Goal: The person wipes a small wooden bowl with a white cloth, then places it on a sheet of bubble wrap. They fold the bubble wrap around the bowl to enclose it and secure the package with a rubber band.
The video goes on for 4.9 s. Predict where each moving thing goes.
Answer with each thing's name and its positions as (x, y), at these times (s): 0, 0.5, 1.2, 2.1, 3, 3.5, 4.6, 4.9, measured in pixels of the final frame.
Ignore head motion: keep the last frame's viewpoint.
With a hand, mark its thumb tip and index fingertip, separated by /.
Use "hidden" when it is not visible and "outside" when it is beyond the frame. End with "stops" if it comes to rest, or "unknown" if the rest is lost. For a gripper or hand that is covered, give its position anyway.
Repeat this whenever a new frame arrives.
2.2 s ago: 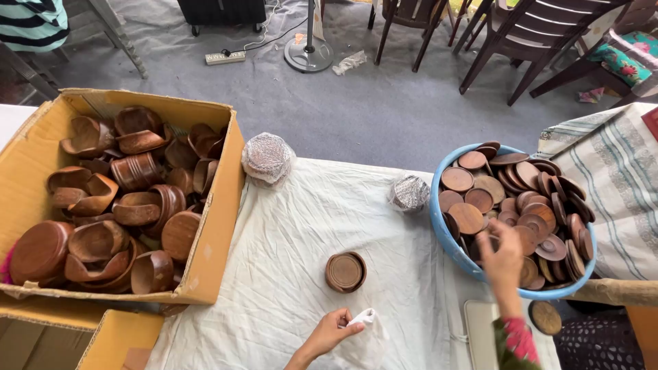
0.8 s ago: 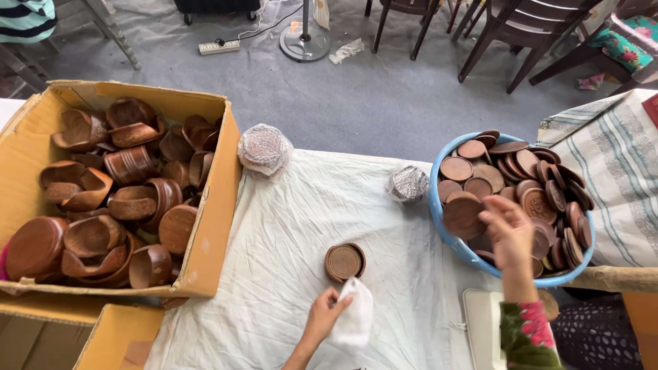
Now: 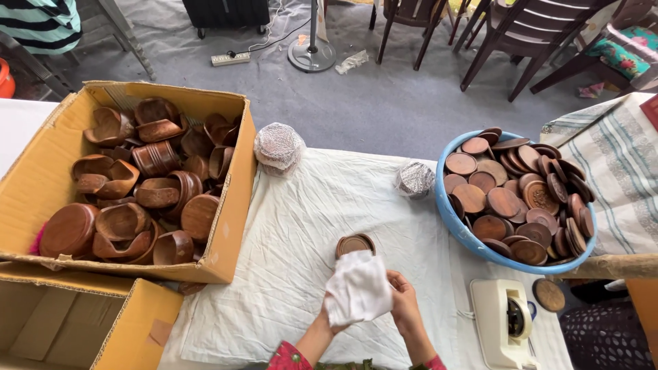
white cloth: (358, 289) (356, 287) (381, 293) (335, 298) (381, 302) (373, 305) (341, 286) (357, 287)
carved wooden coaster: (414, 250) (380, 280) (367, 292) hidden hidden (353, 324) (379, 286) (371, 282)
left hand: (341, 270)/(368, 272) (344, 264)/(375, 261) (377, 287)/(375, 260) (350, 272)/(377, 261) (389, 286)/(375, 253) (374, 277)/(372, 271) (352, 271)/(382, 272) (345, 271)/(376, 269)
right hand: (382, 284)/(380, 272) (353, 314)/(356, 278) (386, 286)/(378, 283) (351, 299)/(346, 274) (386, 295)/(371, 289) (370, 300)/(369, 297) (352, 301)/(352, 272) (367, 299)/(367, 272)

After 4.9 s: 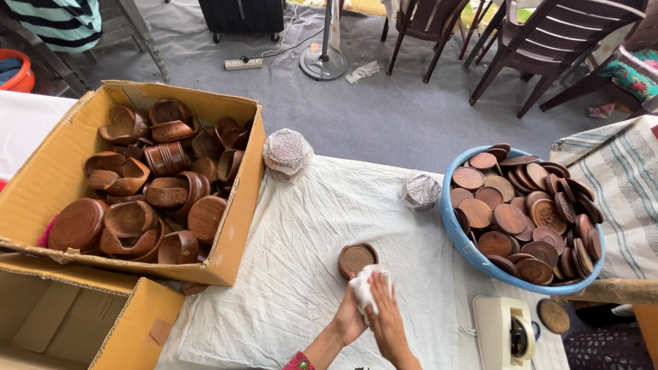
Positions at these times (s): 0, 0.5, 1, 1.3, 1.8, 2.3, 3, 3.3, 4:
white cloth: (367, 287) (398, 293) (395, 306) (392, 306) (388, 307) (439, 281) (459, 278) stops
carved wooden coaster: (373, 288) (360, 281) (364, 258) (364, 260) (364, 259) (359, 259) (358, 261) stops
left hand: (347, 276)/(379, 275) (359, 271)/(357, 267) (369, 264)/(360, 234) (365, 283)/(362, 236) (371, 291)/(365, 241) (315, 295)/(313, 282) (315, 302)/(314, 293) (318, 303)/(317, 292) (358, 288)/(342, 253)
right hand: (369, 305)/(370, 278) (404, 299)/(405, 288) (402, 313)/(403, 300) (400, 311)/(400, 297) (396, 311)/(396, 299) (402, 270)/(430, 250) (351, 284)/(370, 242) (402, 277)/(401, 278) (364, 266)/(370, 249)

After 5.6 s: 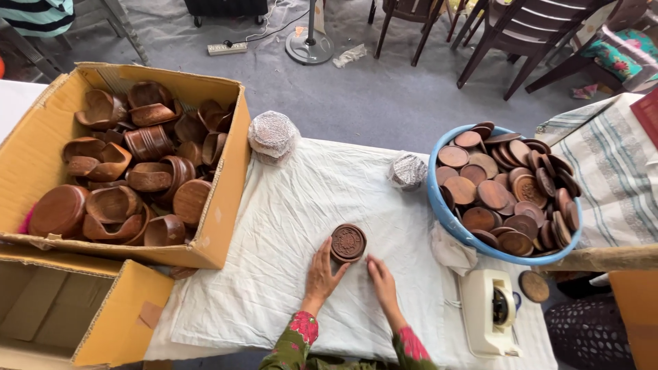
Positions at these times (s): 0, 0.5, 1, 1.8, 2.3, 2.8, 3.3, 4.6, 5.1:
left hand: (350, 263)/(328, 235) (353, 272)/(322, 251) (355, 299)/(339, 279) (355, 298)/(343, 280) (353, 296)/(345, 280) (352, 296)/(343, 280) outside/(433, 365) outside (379, 325)/(380, 321)

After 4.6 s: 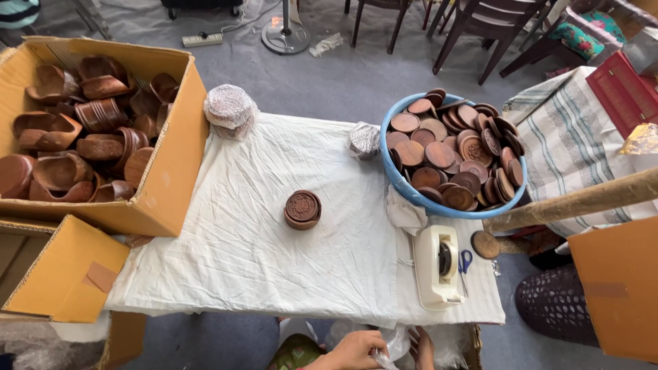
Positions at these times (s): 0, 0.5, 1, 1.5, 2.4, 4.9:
bubble wrap sheet: (378, 344) (367, 320) (384, 318) (348, 285) (327, 280) (279, 267)
left hand: (384, 362)/(384, 356) (340, 286)/(343, 284) (364, 294)/(358, 284) (313, 261)/(308, 254) (297, 225)/(301, 213) (235, 220)/(235, 222)
right hand: (420, 324)/(416, 319) (424, 324)/(429, 328) (415, 332)/(404, 328) (413, 321)/(418, 316) (377, 343)/(379, 309) unknown

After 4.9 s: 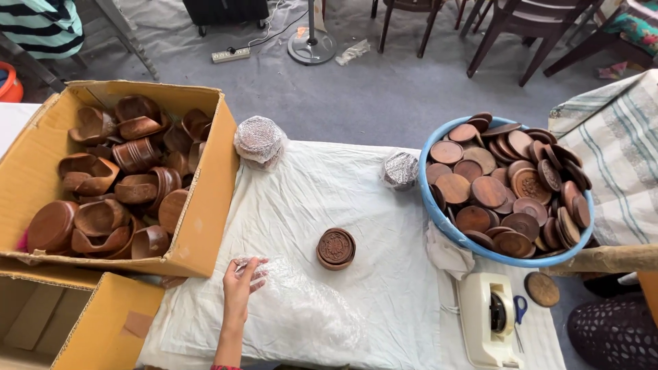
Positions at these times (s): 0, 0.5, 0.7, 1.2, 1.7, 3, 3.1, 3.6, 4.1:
bubble wrap sheet: (300, 311) (296, 312) (321, 304) (304, 298) (315, 276) (320, 288) (318, 284) (321, 277) (314, 285)
left hand: (254, 260)/(254, 261) (259, 263)/(259, 263) (255, 270)/(256, 268) (270, 273)/(256, 261) (250, 266)/(255, 249) (288, 244)/(286, 240) (288, 242)/(287, 237) (259, 236)/(260, 232) (265, 227)/(263, 231)

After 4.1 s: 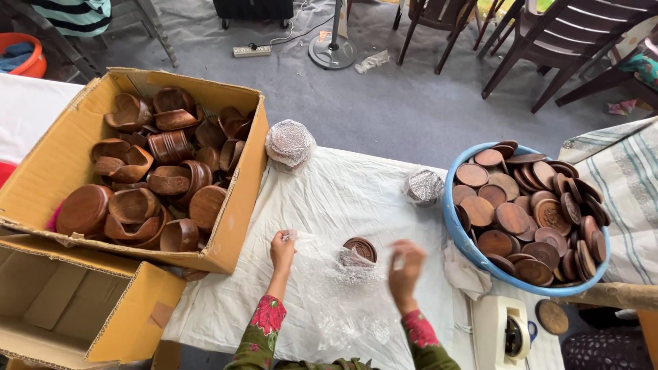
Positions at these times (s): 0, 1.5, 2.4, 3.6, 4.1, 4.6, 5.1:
bubble wrap sheet: (344, 293) (341, 260) (379, 267) (389, 264) (381, 270) (362, 274) (363, 279)
left hand: (295, 229)/(291, 233) (306, 235)/(289, 218) (326, 243)/(317, 234) (315, 238)/(301, 225) (322, 238)/(310, 222) (322, 238)/(320, 229) (321, 243)/(314, 241)
right hand: (396, 250)/(398, 245) (390, 240)/(396, 229) (338, 284)/(344, 269) (348, 279)/(342, 270) (347, 290)/(346, 281) (378, 257)/(395, 237) (394, 236)/(397, 227)

